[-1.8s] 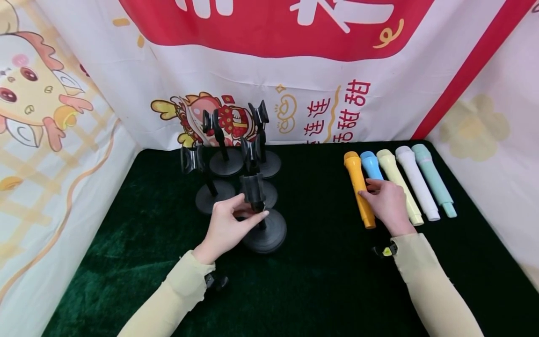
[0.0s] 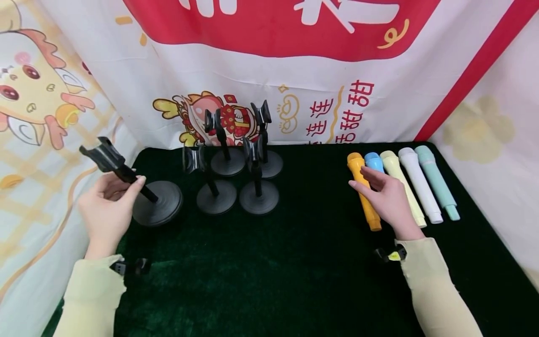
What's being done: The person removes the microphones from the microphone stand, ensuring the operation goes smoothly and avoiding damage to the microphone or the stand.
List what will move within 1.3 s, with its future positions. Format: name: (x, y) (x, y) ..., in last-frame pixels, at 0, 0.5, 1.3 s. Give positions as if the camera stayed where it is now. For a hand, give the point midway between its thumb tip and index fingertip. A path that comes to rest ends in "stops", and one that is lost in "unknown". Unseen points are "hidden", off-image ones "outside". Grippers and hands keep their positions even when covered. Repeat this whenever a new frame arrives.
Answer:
black microphone stand: (145, 190) (166, 158) hidden
left hand: (135, 175) (159, 144) unknown

